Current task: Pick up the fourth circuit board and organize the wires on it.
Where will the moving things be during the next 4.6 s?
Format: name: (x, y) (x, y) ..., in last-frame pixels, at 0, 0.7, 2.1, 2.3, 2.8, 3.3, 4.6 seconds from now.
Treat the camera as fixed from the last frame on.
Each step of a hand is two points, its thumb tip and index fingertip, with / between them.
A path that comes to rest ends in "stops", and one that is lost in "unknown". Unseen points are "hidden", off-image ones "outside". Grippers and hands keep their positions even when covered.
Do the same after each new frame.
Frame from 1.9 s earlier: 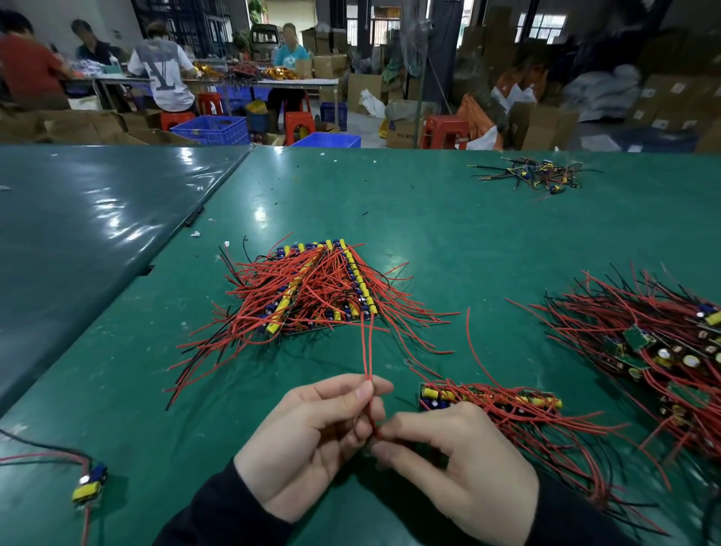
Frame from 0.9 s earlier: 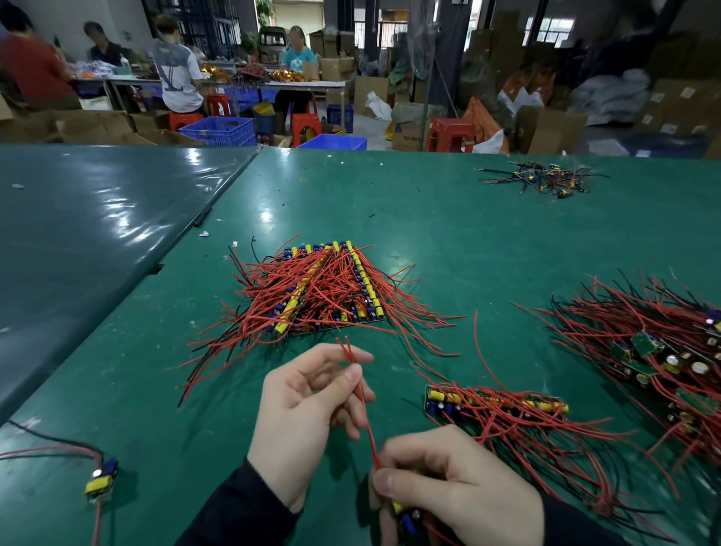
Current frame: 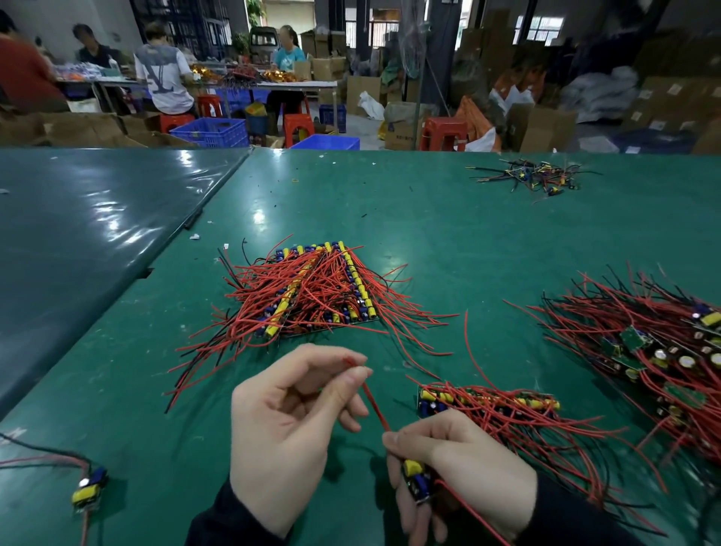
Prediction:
small circuit board with red and black wires: (417, 478) (384, 485) (367, 372) (372, 381) (387, 400) (402, 415) (411, 423)
left hand: (365, 366)/(365, 365) (292, 329)/(326, 332) (357, 365)/(367, 368) (364, 367)/(374, 370) (392, 379)/(397, 378) (392, 391)/(401, 395) (389, 388)/(392, 401)
right hand: (374, 437)/(390, 491) (371, 429)/(355, 463) (395, 396)/(388, 409) (384, 452)/(381, 445) (376, 432)/(378, 422) (384, 440)/(415, 435) (395, 403)/(384, 423)

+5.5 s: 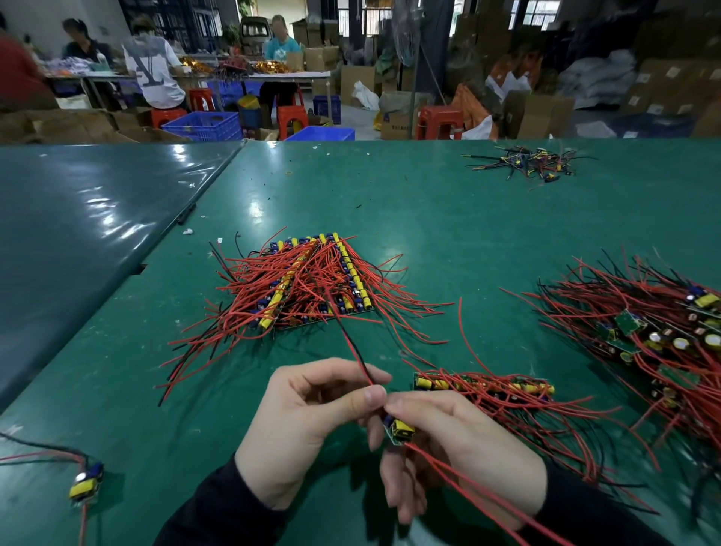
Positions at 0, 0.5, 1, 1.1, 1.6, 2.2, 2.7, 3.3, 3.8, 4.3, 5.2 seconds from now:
small circuit board with red and black wires: (399, 429) (393, 424) (390, 433) (391, 435) (405, 439) (398, 466) (401, 478) (406, 483) (401, 500) (409, 526) (407, 519)
left hand: (387, 399)/(392, 384) (390, 389)/(380, 403) (387, 394)/(392, 400) (386, 394)/(390, 401) (386, 403)/(389, 397) (389, 403)/(387, 401) (378, 397)/(393, 387) (357, 379)/(369, 370) (348, 372)/(358, 362) (332, 354)/(343, 339) (310, 346)/(309, 347)
right hand: (375, 395)/(367, 440) (364, 431)/(365, 446) (364, 437)/(363, 446) (366, 439)/(366, 449) (363, 413)/(371, 450) (372, 422)/(387, 471) (362, 426)/(382, 489) (357, 432)/(381, 497) (350, 454)/(378, 514) (347, 470)/(378, 536) (351, 461)/(388, 531)

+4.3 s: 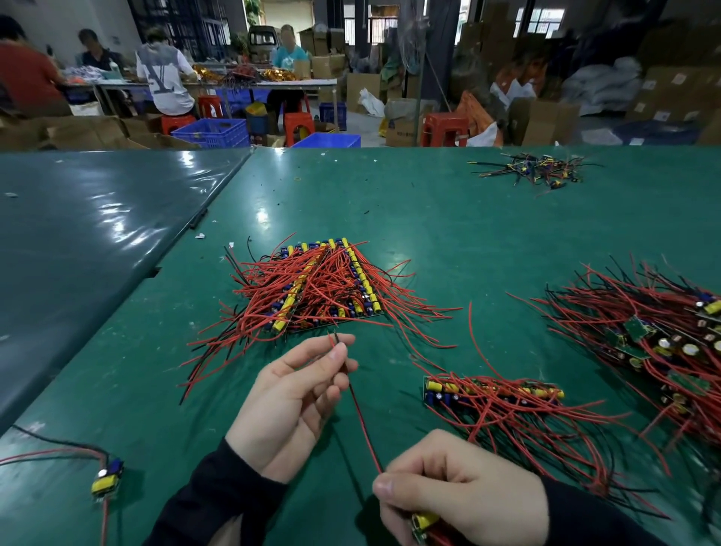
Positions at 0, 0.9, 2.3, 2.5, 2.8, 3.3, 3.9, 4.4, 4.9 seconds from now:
small circuit board with red and black wires: (433, 391) (433, 391) (433, 391) (422, 392) (406, 393) (381, 398) (400, 417) (382, 387) (352, 373)
strip of joined circuit boards with wires: (499, 392) (499, 392) (499, 392) (489, 396) (469, 404) (429, 405) (447, 421) (474, 370) (481, 374)
left hand: (347, 356)/(357, 341) (324, 348)/(323, 349) unknown

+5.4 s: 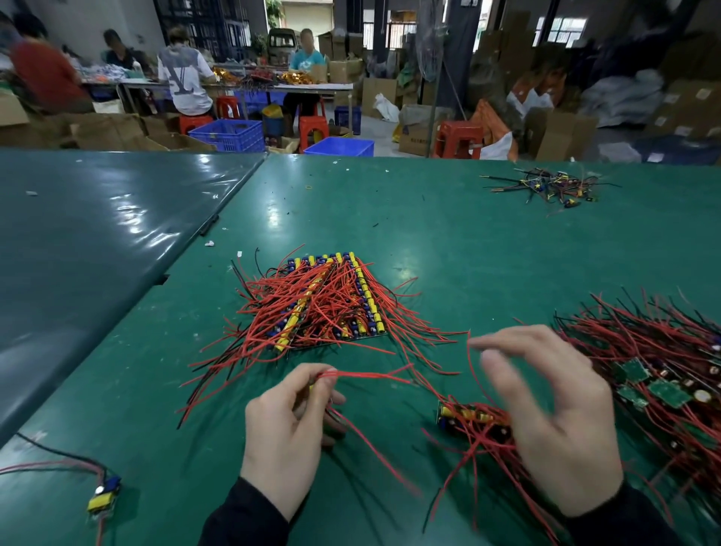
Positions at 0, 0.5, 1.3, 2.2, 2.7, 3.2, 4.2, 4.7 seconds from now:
small circuit board with red and black wires: (315, 392) (359, 434) (388, 453) (405, 509) (405, 487) (404, 503) (404, 521) (403, 529)
left hand: (325, 378)/(339, 379) (371, 400)/(381, 392) (391, 435)/(390, 439) (391, 488)/(398, 438) (399, 455)/(393, 422) (381, 428)/(378, 421) (345, 407)/(348, 396) (331, 390)/(338, 381)
right hand: (483, 354)/(467, 353) (438, 388)/(435, 383) (361, 476)/(375, 458) (373, 473)/(374, 516) (369, 445)/(373, 493) (373, 471)/(380, 518) (367, 486)/(378, 538) (364, 494)/outside

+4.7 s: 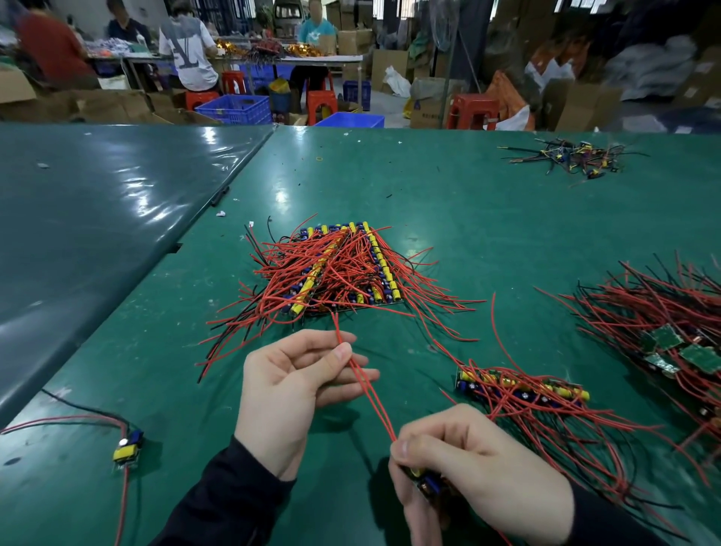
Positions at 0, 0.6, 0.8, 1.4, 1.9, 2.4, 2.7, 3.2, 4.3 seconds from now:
small circuit board with red and black wires: (426, 481) (420, 508) (419, 502) (414, 535) (407, 488) (440, 368) (441, 368) (402, 385) (423, 426)
left hand: (350, 349)/(356, 341) (341, 343)/(356, 337) (340, 342)/(358, 335) (351, 354)/(363, 347) (329, 340)/(334, 328) (392, 382)/(405, 386) (309, 342)/(357, 318) (408, 381)/(401, 369) (406, 386)/(420, 380)
right hand: (386, 446)/(402, 498) (373, 471)/(390, 525) (376, 468)/(390, 519) (367, 484)/(405, 540) (380, 433)/(351, 470) (435, 389)/(427, 362) (422, 396)/(438, 367) (420, 408)/(409, 370) (383, 411)/(403, 422)

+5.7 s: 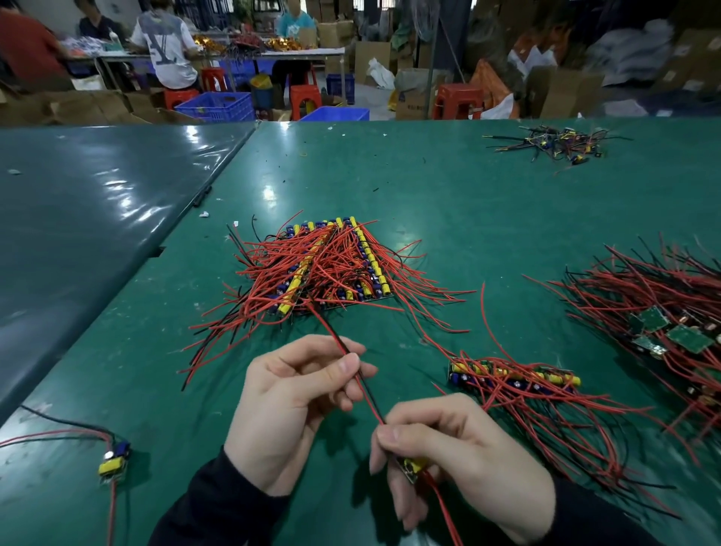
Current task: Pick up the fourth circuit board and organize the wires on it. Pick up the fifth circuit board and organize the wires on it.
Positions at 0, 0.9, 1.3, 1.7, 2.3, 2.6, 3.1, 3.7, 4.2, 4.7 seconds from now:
strip of joined circuit boards with wires: (514, 376) (514, 376) (514, 376) (514, 376) (514, 376) (514, 376) (472, 385) (434, 393) (415, 403) (420, 422)
left hand: (362, 373)/(373, 358) (329, 340)/(330, 324) (321, 328)/(332, 345) (318, 337)/(319, 356) unknown
right hand: (373, 427)/(371, 469) (369, 430)/(386, 481) (371, 445)/(393, 491) (370, 469)/(395, 511) unknown

